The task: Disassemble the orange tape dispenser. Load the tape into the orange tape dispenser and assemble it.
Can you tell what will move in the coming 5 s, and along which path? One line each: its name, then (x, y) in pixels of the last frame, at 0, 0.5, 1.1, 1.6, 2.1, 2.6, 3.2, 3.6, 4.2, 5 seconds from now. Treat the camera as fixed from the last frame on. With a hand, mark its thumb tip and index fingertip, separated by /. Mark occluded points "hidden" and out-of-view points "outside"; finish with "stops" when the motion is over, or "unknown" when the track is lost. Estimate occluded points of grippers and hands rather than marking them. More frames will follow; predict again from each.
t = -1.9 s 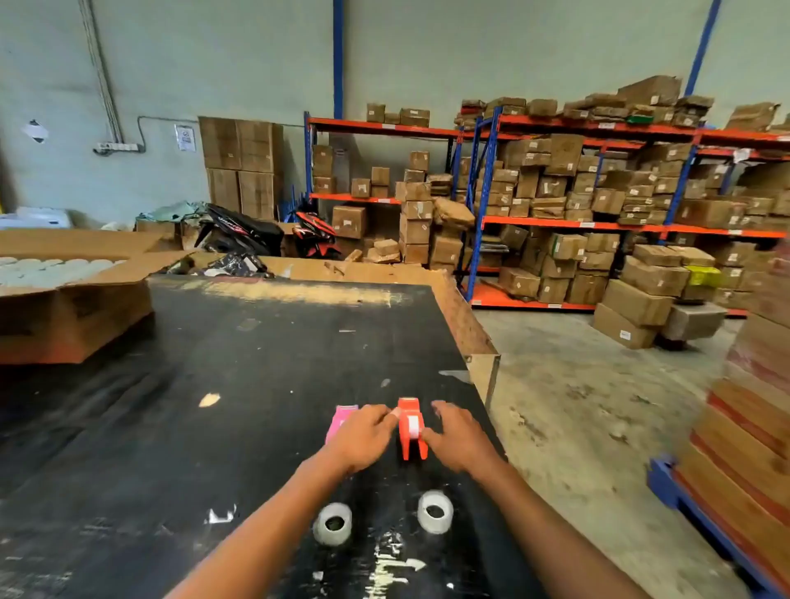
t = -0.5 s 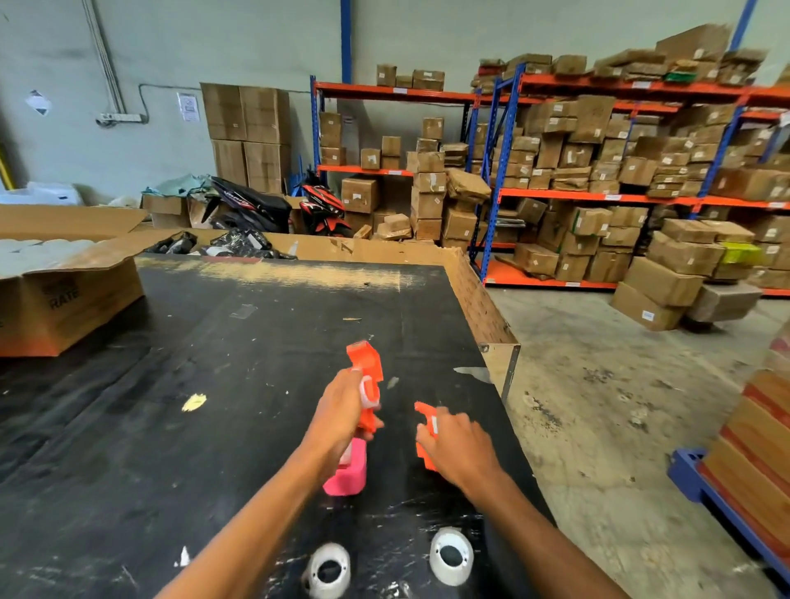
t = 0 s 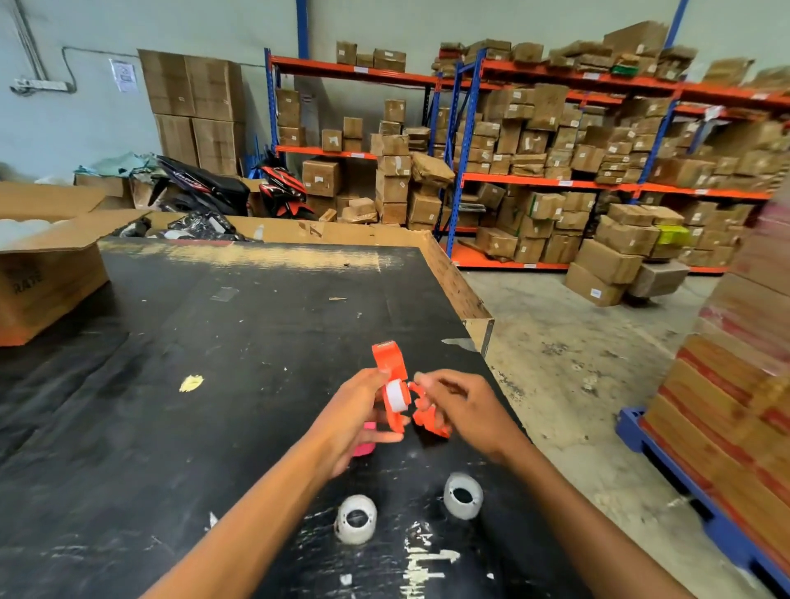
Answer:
orange tape dispenser body: (390, 383) (449, 413) (410, 417) (388, 419) (372, 400) (366, 393) (373, 397) (370, 396) (376, 387) (389, 378)
orange dispenser side cover: (431, 417) (431, 417) (431, 417) (431, 417) (427, 418) (407, 390) (397, 400) (394, 404) (394, 402) (406, 392)
empty white tape core: (396, 395) (512, 501) stops
clear tape roll: (463, 495) (463, 495) (454, 466) (410, 425) (384, 406) (376, 401) (383, 411) (377, 408) (380, 406) (391, 398)
left hand: (388, 372)/(406, 384) (455, 403)/(456, 407) (416, 403)/(413, 410) (394, 407)/(394, 416) (376, 389)/(382, 402) (370, 380)/(379, 391) (376, 388)/(391, 398) (368, 387)/(391, 398) (371, 374)/(395, 377) (386, 367)/(406, 356)
right hand: (417, 378)/(413, 393) (493, 506)/(507, 491) (440, 475)/(438, 432) (414, 445)/(417, 374) (417, 374)/(413, 379) (400, 398)/(400, 384) (396, 414)/(393, 378) (397, 411)/(386, 391) (395, 376)/(392, 335) (417, 330)/(396, 340)

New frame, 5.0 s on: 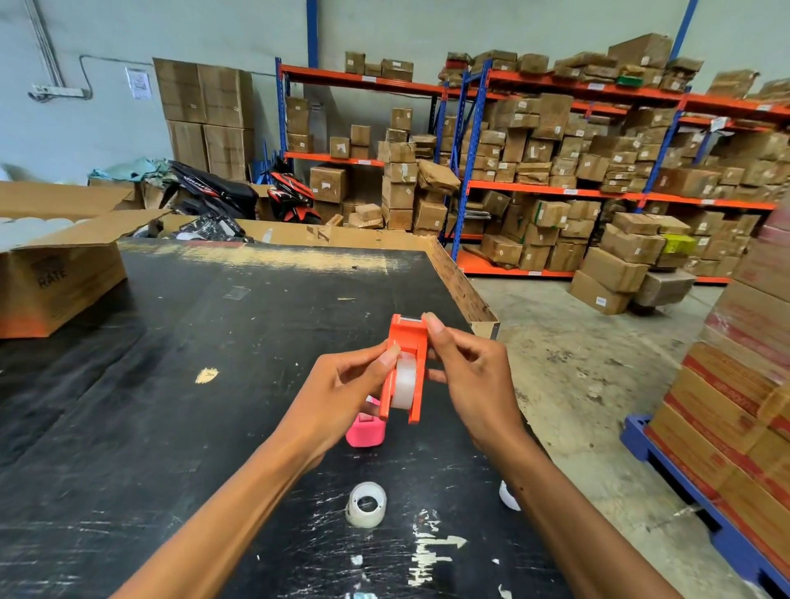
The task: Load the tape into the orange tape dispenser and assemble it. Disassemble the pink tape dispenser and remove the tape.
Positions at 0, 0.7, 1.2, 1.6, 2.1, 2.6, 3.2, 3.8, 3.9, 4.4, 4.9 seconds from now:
orange tape dispenser body: (402, 363) (408, 359) (418, 359) (423, 383) (420, 401) (414, 407) (436, 400) (430, 403) stops
orange dispenser side cover: (420, 373) (427, 371) (434, 389) (441, 393) (433, 410) (425, 415) (449, 410) (447, 418) stops
clear tape roll: (404, 382) (412, 373) (422, 378) (426, 398) (417, 419) (409, 428) (439, 407) stops
left hand: (400, 352)/(417, 344) (401, 343)/(417, 346) (411, 346)/(421, 340) (415, 365)/(427, 356) (429, 401)/(428, 367) (421, 409)/(424, 373) (436, 384)/(430, 401) (420, 381)/(406, 389) (393, 390)/(377, 371) (389, 434)/(365, 416) (386, 436)/(364, 404)
right hand: (429, 319)/(409, 327) (422, 348)/(402, 330) (417, 357)/(417, 354) (431, 325)/(427, 327) (426, 337)/(424, 343) (417, 350)/(422, 358) (447, 382)/(435, 398) (448, 374)/(449, 397) (430, 366)/(424, 375) (357, 389)/(375, 384) (359, 396)/(378, 393)

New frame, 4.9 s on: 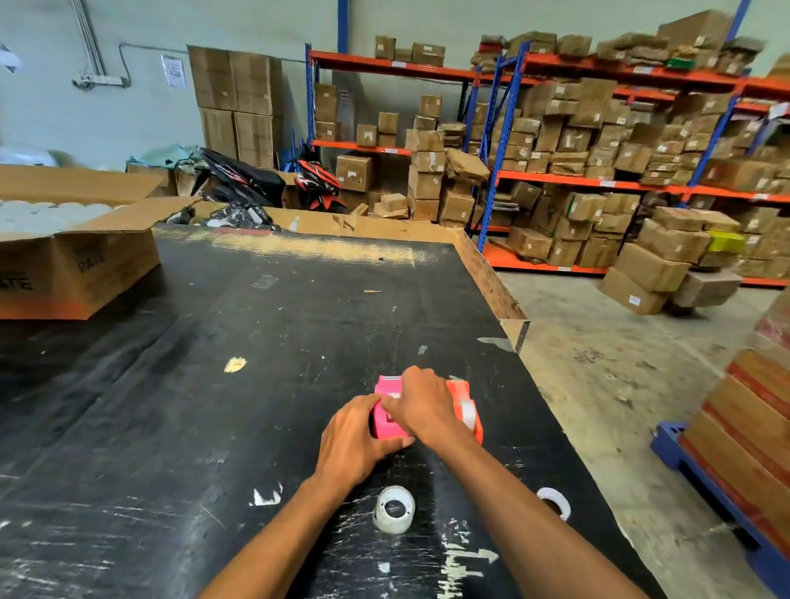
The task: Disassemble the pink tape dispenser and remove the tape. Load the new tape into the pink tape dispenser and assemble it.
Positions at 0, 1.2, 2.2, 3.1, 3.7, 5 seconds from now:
clear tape roll: (394, 510) (394, 510) (392, 503) (388, 446) (390, 416) (394, 405)
empty white tape core: (393, 408) (431, 436) hidden hidden hidden (470, 514)
small clear plastic spindle: hidden (424, 439) (352, 472) (375, 449) hidden hidden
left hand: (415, 439)/(392, 403) (421, 438)/(429, 441) (343, 472)/(349, 461) (366, 448)/(389, 437) (355, 420)/(397, 431) (396, 426)/(380, 394)
right hand: (388, 395)/(406, 393) (421, 453)/(440, 450) (382, 518)/(382, 494) (383, 468)/(390, 427) (383, 429)/(372, 414) (393, 410)/(391, 402)

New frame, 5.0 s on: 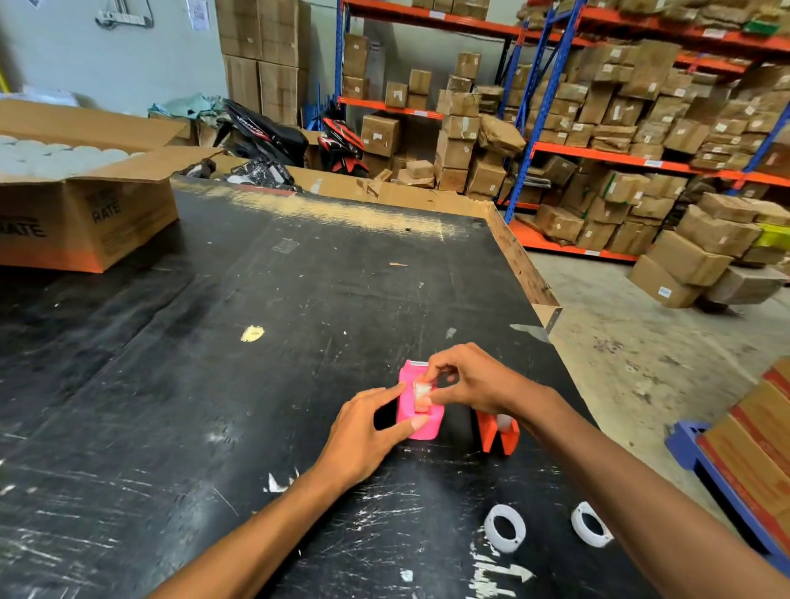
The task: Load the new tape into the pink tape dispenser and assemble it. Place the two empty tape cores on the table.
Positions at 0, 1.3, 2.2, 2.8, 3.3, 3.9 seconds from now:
empty white tape core: (591, 525) (591, 525) (591, 525) (591, 525) (551, 523) (370, 417)
empty white tape core: (504, 527) (504, 527) (504, 527) (504, 527) (461, 500) (310, 416)
left hand: (425, 420)/(407, 380) (424, 417)/(425, 386) (435, 415)/(434, 377) (544, 496)/(536, 462) (482, 515)/(485, 476) (326, 424)/(332, 391)
right hand: (421, 401)/(420, 392) (421, 363)/(420, 356) (462, 339)/(455, 343) (582, 500)/(579, 483) (535, 530)/(535, 500) (363, 418)/(363, 393)

